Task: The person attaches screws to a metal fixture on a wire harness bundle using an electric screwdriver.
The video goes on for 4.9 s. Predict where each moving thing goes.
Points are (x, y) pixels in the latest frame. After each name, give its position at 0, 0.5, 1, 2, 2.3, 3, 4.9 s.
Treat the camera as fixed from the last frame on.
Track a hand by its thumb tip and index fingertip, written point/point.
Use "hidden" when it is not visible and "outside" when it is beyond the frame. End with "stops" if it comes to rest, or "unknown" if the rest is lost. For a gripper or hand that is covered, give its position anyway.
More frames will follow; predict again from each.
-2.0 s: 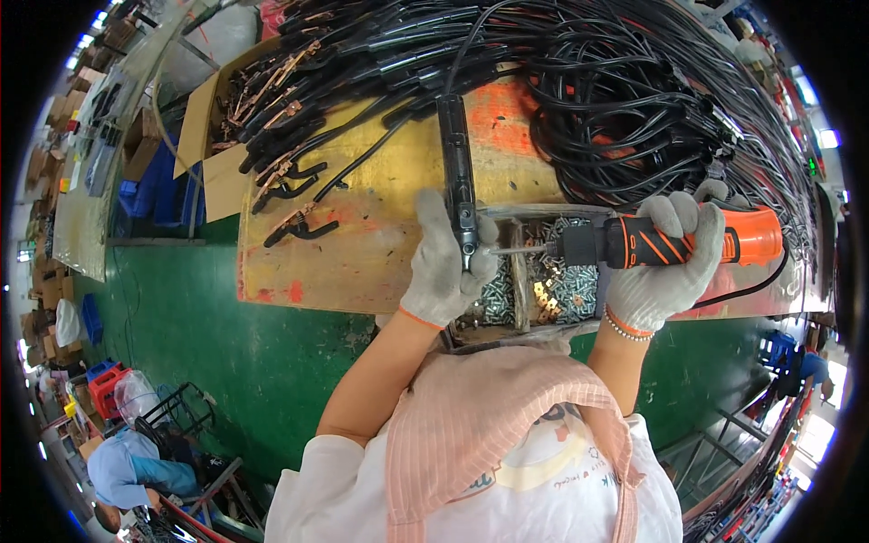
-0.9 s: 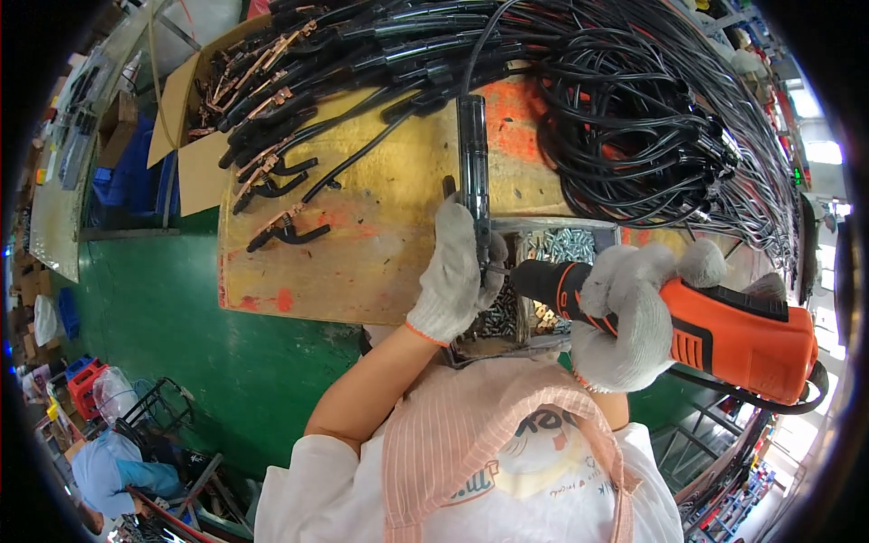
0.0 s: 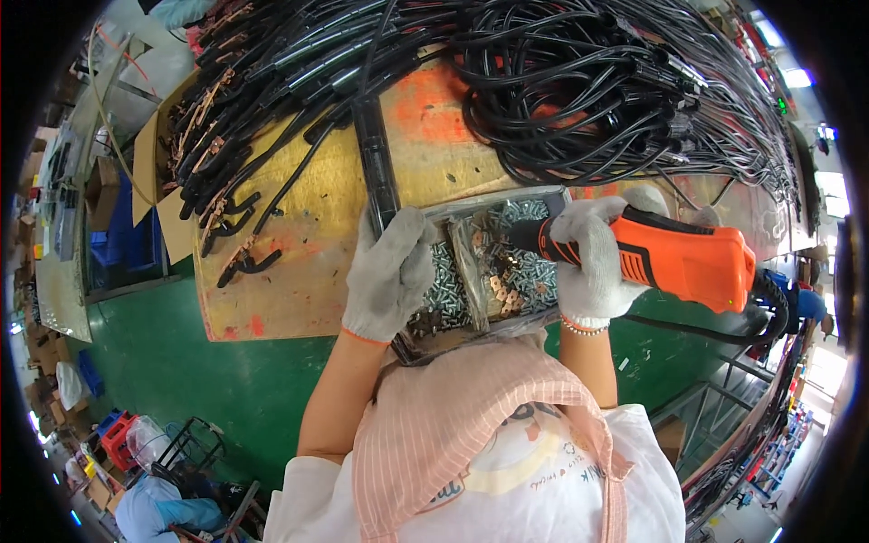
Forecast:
orange and black electric screwdriver: (631, 251) (643, 243) (651, 213) (610, 243) (590, 205) (708, 284) (529, 183)
black electrode holder with cable: (380, 187) (383, 183) (397, 181) (404, 182) (407, 183) (363, 195) hidden
copper clamp with black grips: (246, 263) (246, 263) (246, 263) (246, 263) (246, 263) (246, 263) (214, 243)
left hand: (412, 220)/(411, 202) (430, 222)/(416, 213) (444, 228)/(403, 194) (444, 232)/(401, 201) (447, 235)/(410, 203) (401, 223)/(391, 192) (211, 273)/(197, 256)
right hand: (581, 215)/(623, 190) (601, 203)/(637, 193) (693, 191)/(705, 143) (562, 199)/(610, 168) (529, 170)/(560, 151) (677, 254)/(715, 210) (396, 118)/(370, 94)

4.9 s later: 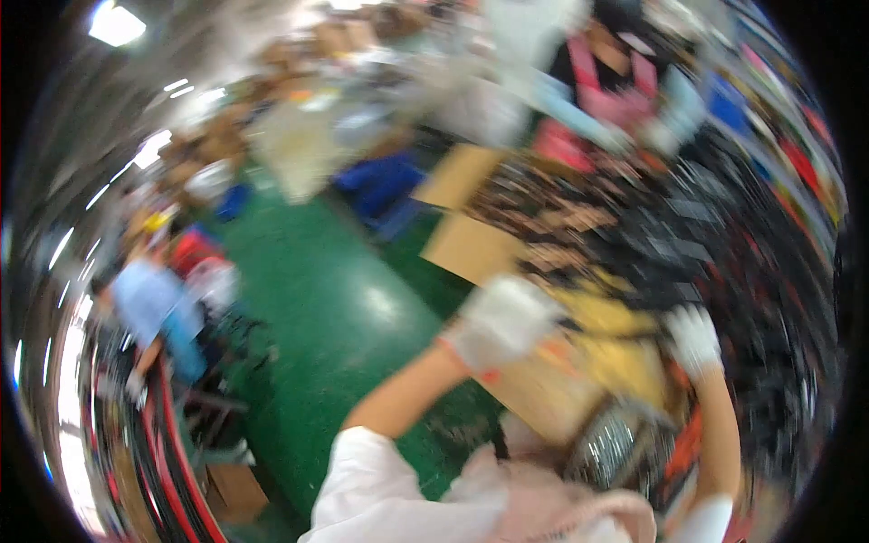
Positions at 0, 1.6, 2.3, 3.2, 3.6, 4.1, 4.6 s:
black electrode holder with cable: hidden (656, 421) (661, 450) (666, 461) (662, 454) (671, 449) (671, 449)
left hand: (550, 336)/(549, 317) (639, 431)/(647, 410) (654, 442)/(671, 409) (664, 448)/(687, 429) (664, 438)/(676, 405) (619, 493)/(606, 467) (620, 489)/(603, 477)
right hand: (666, 344)/(666, 317) (723, 366)/(718, 368) (722, 390)/(716, 400) (725, 395)/(716, 412) (721, 386)/(713, 402) (736, 387)/(729, 389) (732, 388)/(724, 378)

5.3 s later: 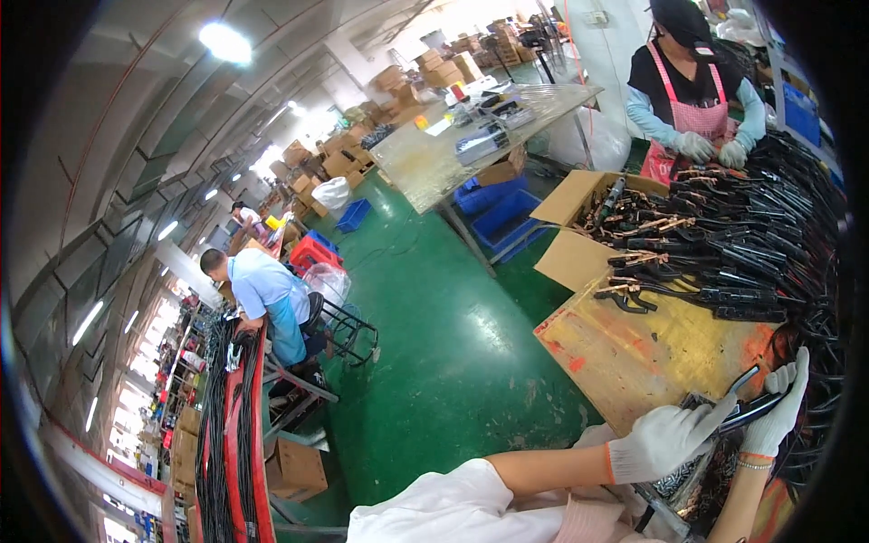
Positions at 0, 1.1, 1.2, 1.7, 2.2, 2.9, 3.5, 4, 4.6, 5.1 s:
orange and black electric screwdriver: hidden (753, 464) (753, 465) (757, 525) (747, 500) (755, 509) (765, 506) (767, 506) (776, 471) (768, 466)
black electrode holder with cable: (744, 411) (706, 348) (709, 348) (708, 356) (710, 356) (710, 356) (698, 375) (702, 372) (696, 367) (695, 361)
left hand: (700, 448)/(727, 392) (708, 377)/(716, 373) (708, 373)/(719, 368) (718, 395)/(720, 371) (719, 401)/(717, 373) (721, 396)/(712, 381) (682, 367)/(696, 414) (686, 366)/(697, 421) (674, 360)/(698, 412) (692, 376)/(703, 392)
right hand: (801, 364)/(801, 346) (742, 471)/(770, 462) (744, 468)/(768, 459) unknown

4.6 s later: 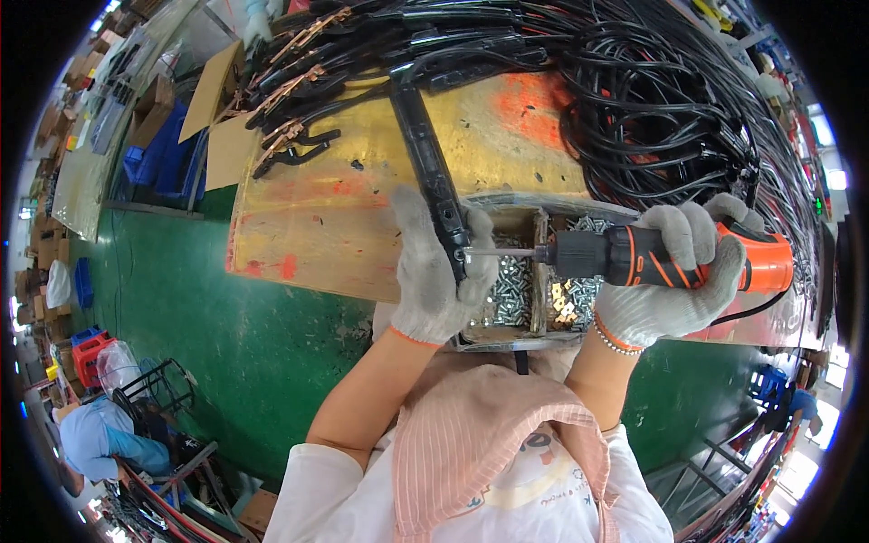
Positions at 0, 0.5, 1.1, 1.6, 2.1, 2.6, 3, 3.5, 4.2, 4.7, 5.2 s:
orange and black electric screwdriver: (675, 258) (664, 265) (702, 279) (672, 260) (688, 278) (690, 276) (677, 265) (716, 250) (691, 251) (727, 276) (715, 281)
black electrode holder with cable: (432, 176) (424, 167) (433, 174) (430, 172) (435, 171) (442, 167) (442, 165) (435, 167) (439, 162) (437, 167) (460, 174)
left hand: (388, 191)/(478, 227) (433, 190)/(467, 196) (490, 216)/(457, 196) (404, 193)/(476, 229) (409, 196)/(488, 228) (433, 194)/(461, 197) (421, 196)/(456, 195) (473, 202)/(467, 204) (491, 216)/(476, 199) (508, 223)/(451, 195) (515, 233)/(446, 186)
right hand: (735, 250)/(747, 228) (705, 268)/(763, 211) (765, 296)/(800, 243) (723, 256)/(777, 199) (718, 269)/(773, 215) (713, 267)/(762, 206) (649, 230)/(694, 148) (697, 214)/(722, 166) (668, 209)/(702, 201) (740, 253)/(740, 258) (691, 258)/(771, 206)

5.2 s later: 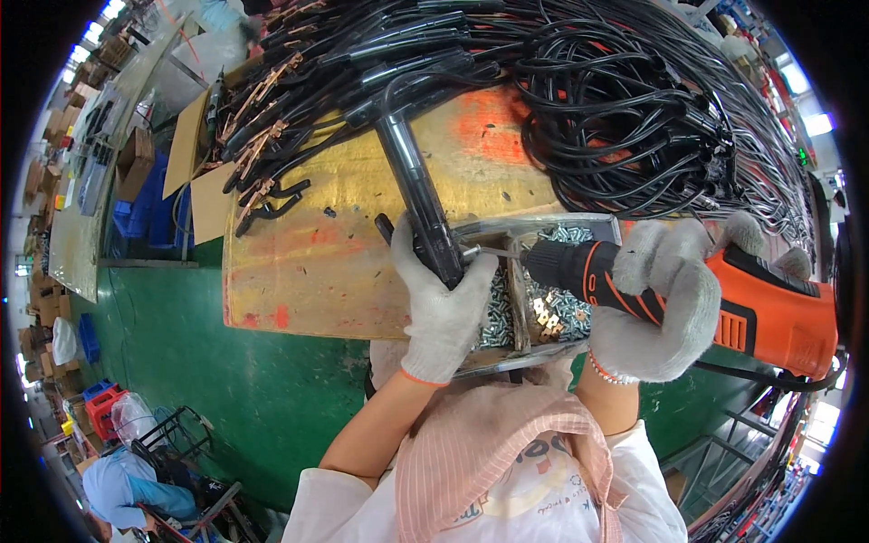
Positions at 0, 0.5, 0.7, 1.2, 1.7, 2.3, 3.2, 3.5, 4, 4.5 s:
orange and black electric screwdriver: (679, 292) (664, 287) (661, 276) (612, 247) (608, 169) (594, 183) (583, 173) (553, 202) (528, 200) (643, 209)
black electrode holder with cable: (425, 210) (422, 209) (422, 207) (421, 209) (424, 206) (424, 201) (427, 203) (427, 205) (437, 211) (407, 201)
left hand: (485, 260)/(414, 223) (491, 267)/(418, 227) (487, 270)/(421, 230) (474, 264)/(428, 232) (481, 255)/(434, 228) (482, 256)/(435, 225) (482, 249)/(430, 226) (480, 250)/(430, 226) (485, 264)/(443, 235) (457, 252)/(427, 225)
right hand: (647, 275)/(738, 199) (689, 269)/(737, 188) (683, 252)/(725, 184) (657, 215)/(657, 113) (717, 171)/(684, 65) (791, 264)/(709, 28) (829, 198)/outside (791, 272)/(733, 21) (587, 182)/(613, 69) (598, 220)/(646, 171)

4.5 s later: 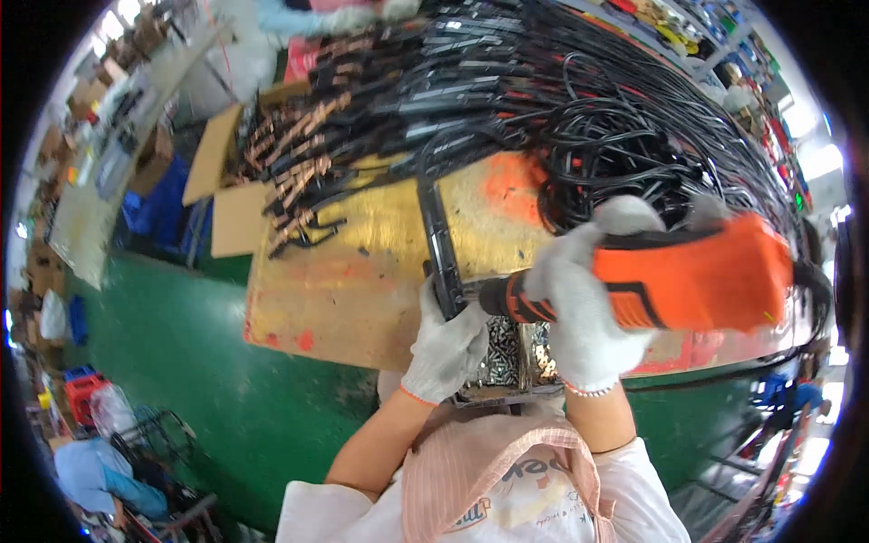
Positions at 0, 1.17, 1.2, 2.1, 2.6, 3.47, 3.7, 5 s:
orange and black electric screwdriver: (638, 285) (592, 297) (592, 302) (589, 310) (589, 310) (589, 310) (589, 310) hidden
black electrode holder with cable: hidden hidden hidden hidden (471, 164) (452, 246) (458, 283) (569, 289)
left hand: (482, 304)/(455, 277) (447, 268)/(434, 237) (411, 276)/(397, 247) (300, 144)/(300, 140) (332, 226)/(326, 205) (390, 287)/(381, 263) (428, 258)/(416, 238) (533, 296)/(549, 274)
right hand: (605, 291)/(643, 254) (586, 293)/(618, 248) (587, 291)/(618, 250) (488, 187)/(478, 159) (486, 177)/(482, 146) (490, 246)/(483, 201) (496, 269)/(504, 234) (604, 166)/(607, 189)

